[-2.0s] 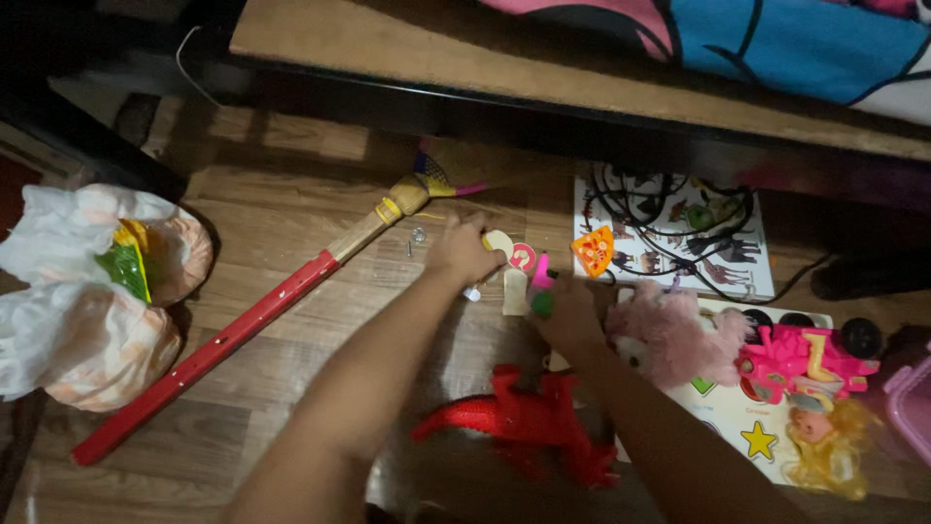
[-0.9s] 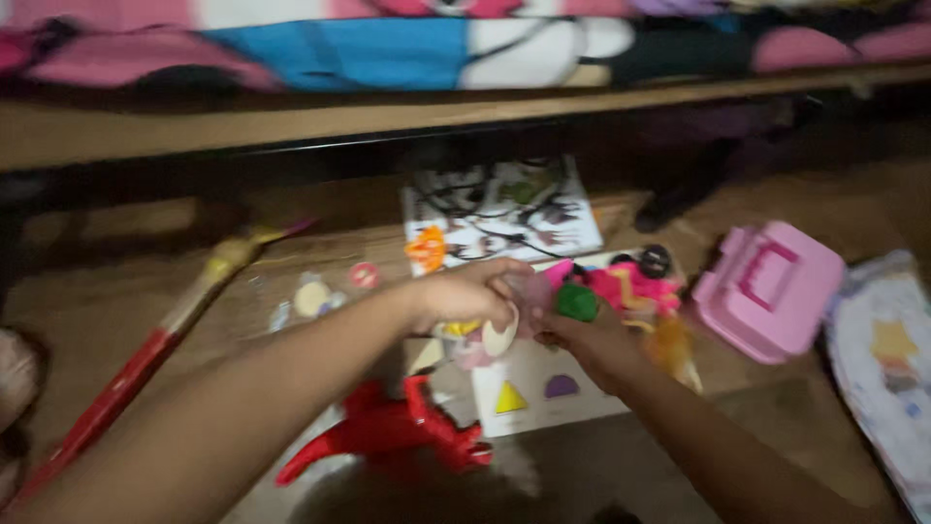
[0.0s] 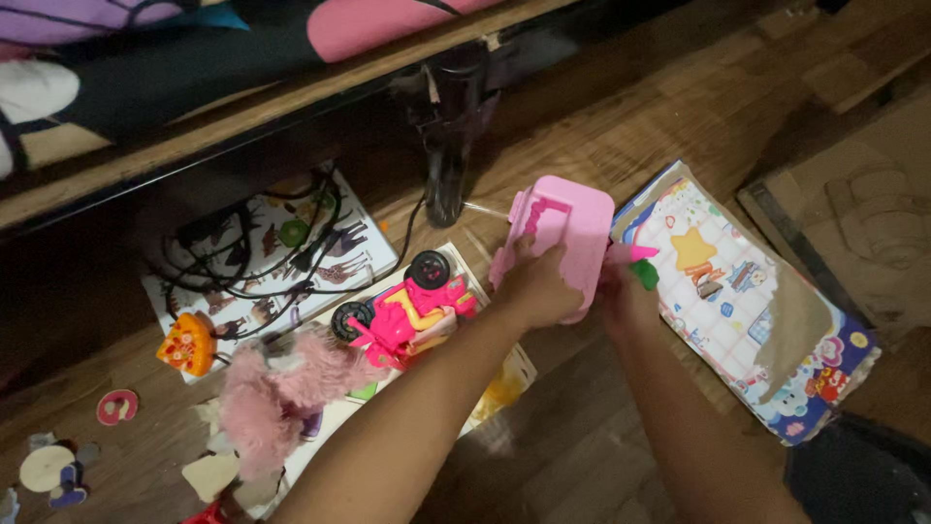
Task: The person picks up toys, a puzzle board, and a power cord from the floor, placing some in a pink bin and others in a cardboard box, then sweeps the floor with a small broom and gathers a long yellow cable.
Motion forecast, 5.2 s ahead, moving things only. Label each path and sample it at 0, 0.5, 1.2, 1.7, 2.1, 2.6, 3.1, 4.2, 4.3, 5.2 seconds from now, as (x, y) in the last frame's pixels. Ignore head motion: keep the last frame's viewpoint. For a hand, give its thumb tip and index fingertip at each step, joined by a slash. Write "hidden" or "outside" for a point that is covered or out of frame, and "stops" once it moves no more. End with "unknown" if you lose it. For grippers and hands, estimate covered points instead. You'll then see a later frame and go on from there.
pink plastic toy case: (557, 245) (517, 215) (468, 211) (452, 216) (452, 216) (452, 216) (452, 216) (525, 188) (524, 201) (526, 207)
orange toy pizza slice: (186, 345) (186, 345) (186, 345) (184, 316) (227, 321) (251, 341) (263, 398) (567, 305) (575, 300) (575, 318)
green and pink plastic toy pieces: (642, 266) (606, 205) (507, 194) (558, 172) stops
cream and yellow toy food pieces: (498, 316) (557, 276) (461, 261) (398, 247) (398, 247) (398, 247) (398, 247) hidden hidden hidden
red round toy food slice: (116, 406) (116, 406) (116, 406) (116, 406) (116, 406) (116, 406) (193, 335) hidden hidden hidden
cream and blue round toy piece: (48, 469) (48, 469) (48, 469) (48, 469) (82, 432) (123, 388) hidden hidden hidden (555, 275)
cream cup-shaped wooden piece: (211, 475) (211, 475) (211, 475) (211, 475) (211, 475) (211, 475) (264, 410) hidden hidden hidden
left hand: (580, 296)/(560, 242) (573, 303)/(582, 274) (522, 249)/(515, 237) (236, 325)/(198, 289) (142, 324)/(99, 316) (152, 393)/(134, 372) (194, 350)/(179, 320) (552, 232)/(539, 218) (559, 235)/(547, 220) (552, 237)/(523, 188)
right hand: (612, 266)/(607, 258) (586, 232)/(576, 223) (503, 254)/(529, 196) (248, 334)/(239, 320) (213, 304)/(219, 293) (286, 357)/(251, 322) (288, 405)/(256, 385) (579, 246)/(541, 233) (585, 241)/(552, 231) (605, 272)/(581, 254)

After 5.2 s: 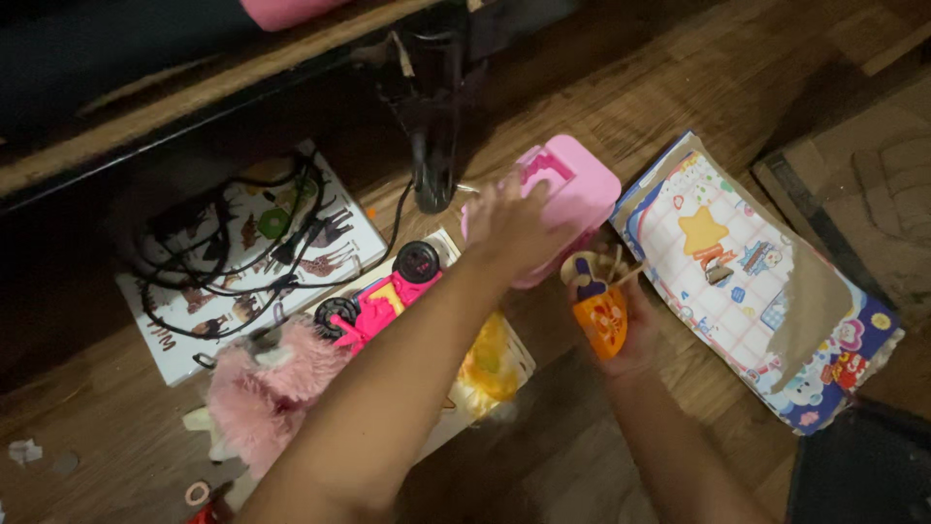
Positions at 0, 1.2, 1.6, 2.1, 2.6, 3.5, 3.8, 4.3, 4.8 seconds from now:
pink plastic toy case: (553, 196) (554, 181) (590, 179) stops
orange toy pizza slice: (601, 319) (583, 269) (452, 298) stops
left hand: (580, 231)/(551, 176) (481, 186)/(475, 183) (273, 356)/(270, 351) (248, 448)/(240, 434) (117, 457)/(115, 436) outside (3, 371)/(1, 365) (210, 329)/(200, 280) (423, 354)/(439, 329)
right hand: (636, 271)/(611, 250) (601, 173)/(624, 153) (399, 321)/(390, 310) (272, 455)/(252, 432) (148, 447)/(148, 441) (103, 369)/(102, 346) (126, 350)/(140, 343) (241, 246)/(216, 256) (570, 273)/(573, 265)

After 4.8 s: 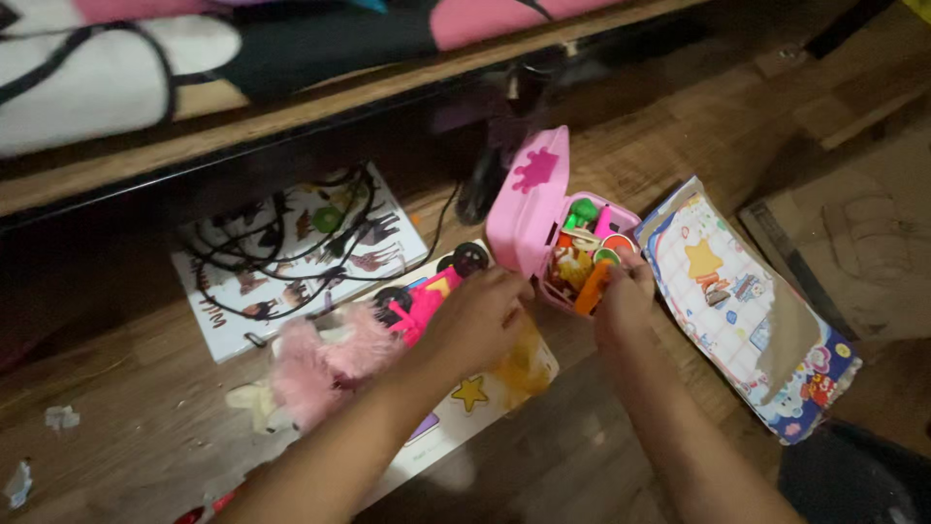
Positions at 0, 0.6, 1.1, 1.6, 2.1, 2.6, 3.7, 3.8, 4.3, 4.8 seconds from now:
white wild animals board: (298, 259) (298, 259) (314, 242) (305, 231) (354, 316) (346, 326) stops
black power cord with adapter: (274, 247) (274, 247) (274, 247) (277, 224) (316, 285) (297, 276) stops
pink toy motorbike with blonde doll: (429, 298) (429, 298) (485, 272) (506, 292) (527, 361) stops
yellow toy piece: hidden hidden hidden hidden (343, 249) (343, 249) (356, 252) (360, 259) (366, 311) (353, 302)
green vegetable skewer toy piece: (327, 218) (327, 218) (327, 218) (327, 218) (327, 218) (375, 303) (361, 300) (360, 300) (354, 292) (348, 282)
left hand: (515, 314)/(528, 292) (383, 249)/(379, 222) (341, 277)/(360, 221) (328, 282)/(341, 239) (376, 404)/(415, 355) (385, 320)/(371, 278) (379, 263)/(360, 250) (366, 268)/(364, 254) (355, 309)/(364, 287) (355, 323)/(361, 280)
right hand: (612, 257)/(613, 250) (553, 257)/(569, 222) (397, 296)/(396, 282) (412, 285)/(408, 277) (402, 286)/(391, 264) (414, 293)/(406, 256) (427, 196)/(411, 205) (405, 220)/(397, 223) (375, 244)/(391, 214) (402, 204)/(395, 203)

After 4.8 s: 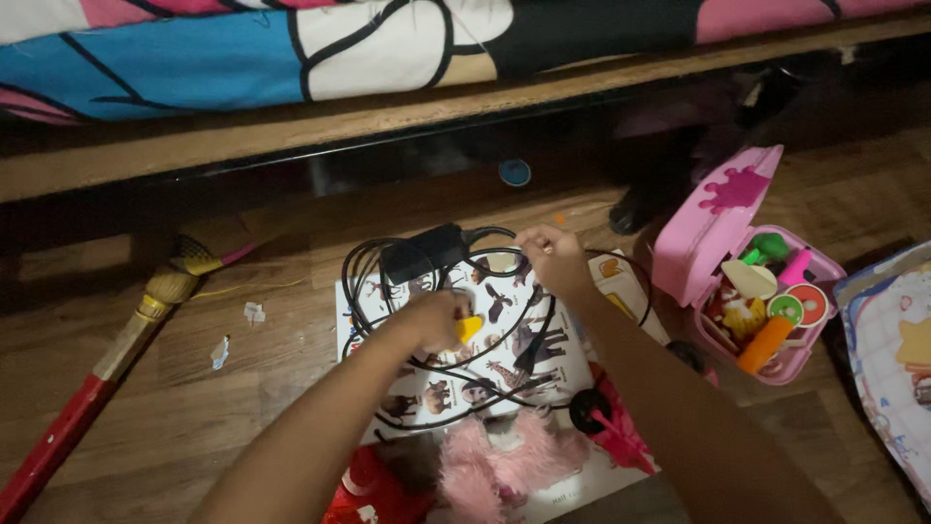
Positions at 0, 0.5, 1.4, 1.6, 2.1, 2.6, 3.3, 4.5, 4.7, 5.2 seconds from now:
small broom with red handle: (95, 387) (95, 387) (95, 387) (95, 387) (95, 387) outside outside outside outside outside
yellow toy piece: (468, 329) (444, 268) (696, 334) (729, 333) (774, 307) hidden hidden hidden hidden hidden
green vegetable skewer toy piece: (460, 307) (458, 296) (702, 363) (715, 330) (740, 288) stops
left hand: (456, 347)/(469, 308) (453, 283)/(443, 255) (680, 345)/(689, 285) (702, 343)/(701, 296) (603, 352)/(623, 314) outside/(66, 478) outside (90, 407)/(81, 355) outside/(39, 451) outside
right hand: (524, 246)/(517, 244) (493, 275)/(498, 267) (708, 320)/(678, 300) (750, 302)/(725, 294) (657, 331)/(658, 288) (340, 384)/(343, 281) (338, 335)/(349, 246) (407, 311)/(422, 256) (359, 326)/(367, 254) (331, 312)/(318, 224)

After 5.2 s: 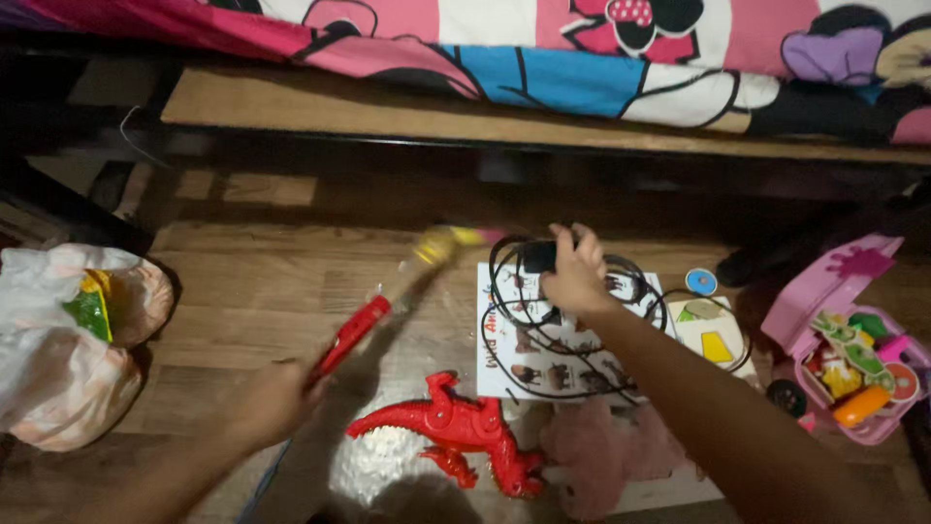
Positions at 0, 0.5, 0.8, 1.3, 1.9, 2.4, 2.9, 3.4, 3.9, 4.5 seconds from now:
pink plastic toy case: (847, 344) (847, 344) (847, 344) (847, 344) (847, 344) (847, 344) (768, 326) (774, 339) (781, 363) (776, 364)
small broom with red handle: (371, 313) (448, 304) (468, 273) (453, 311) (477, 288) stops
blue round toy disc: (701, 281) (701, 281) (701, 281) (701, 281) (727, 290) (760, 313) (794, 336) (788, 334) hidden hidden
left hand: (319, 387)/(318, 349) (393, 363)/(400, 312) (436, 329)/(429, 312) (411, 363)/(434, 314) (690, 324)/(699, 295) (708, 294)/(702, 285) (724, 307)/(707, 284) (741, 350)/(743, 300) (770, 405)/(796, 359) (752, 399)/(804, 382)
right hand: (542, 279)/(553, 224) (607, 302)/(620, 263) (623, 319)/(613, 313) (673, 336)/(673, 318) (694, 314)/(698, 308) (762, 358)/(766, 342) (789, 346)/(797, 332) (726, 403)/(782, 360) (791, 408)/(821, 400) (797, 409)/(804, 410)

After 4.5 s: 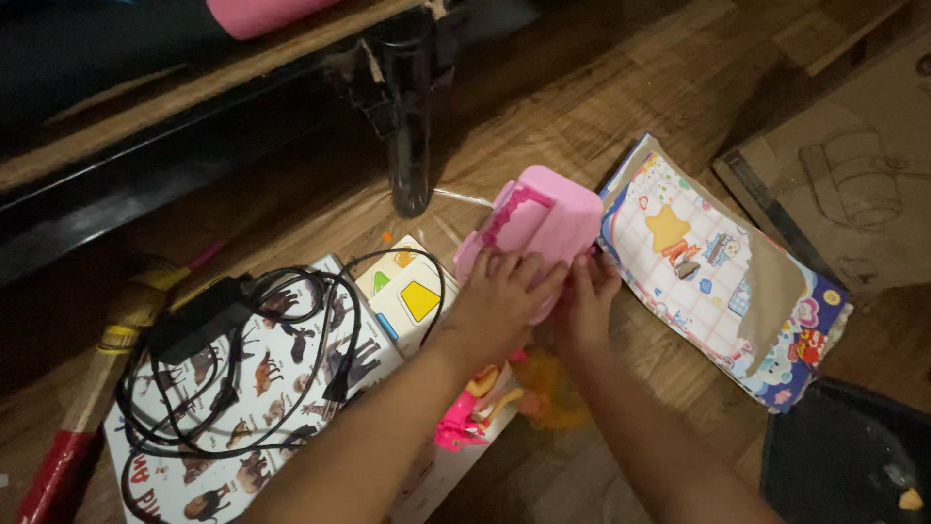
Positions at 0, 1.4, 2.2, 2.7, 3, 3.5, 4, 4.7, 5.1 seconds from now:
pink plastic toy case: (535, 233) (510, 211) (521, 205) (568, 237) stops
small broom with red handle: (73, 444) (73, 444) (73, 444) (59, 472) outside outside hidden hidden hidden
black power cord with adapter: (221, 352) (221, 352) (221, 352) (221, 352) (221, 352) (221, 352) (221, 352) (221, 352) (230, 426)
left hand: (528, 308)/(563, 256) (527, 301)/(530, 215) (517, 306)/(528, 215) outside/(37, 466) outside outside outside outside outside
right hand: (583, 261)/(591, 251) (552, 245)/(535, 236) (557, 228)/(554, 214) (268, 447)/(224, 377) outside outside outside outside/(282, 467) (387, 514)/(360, 473)

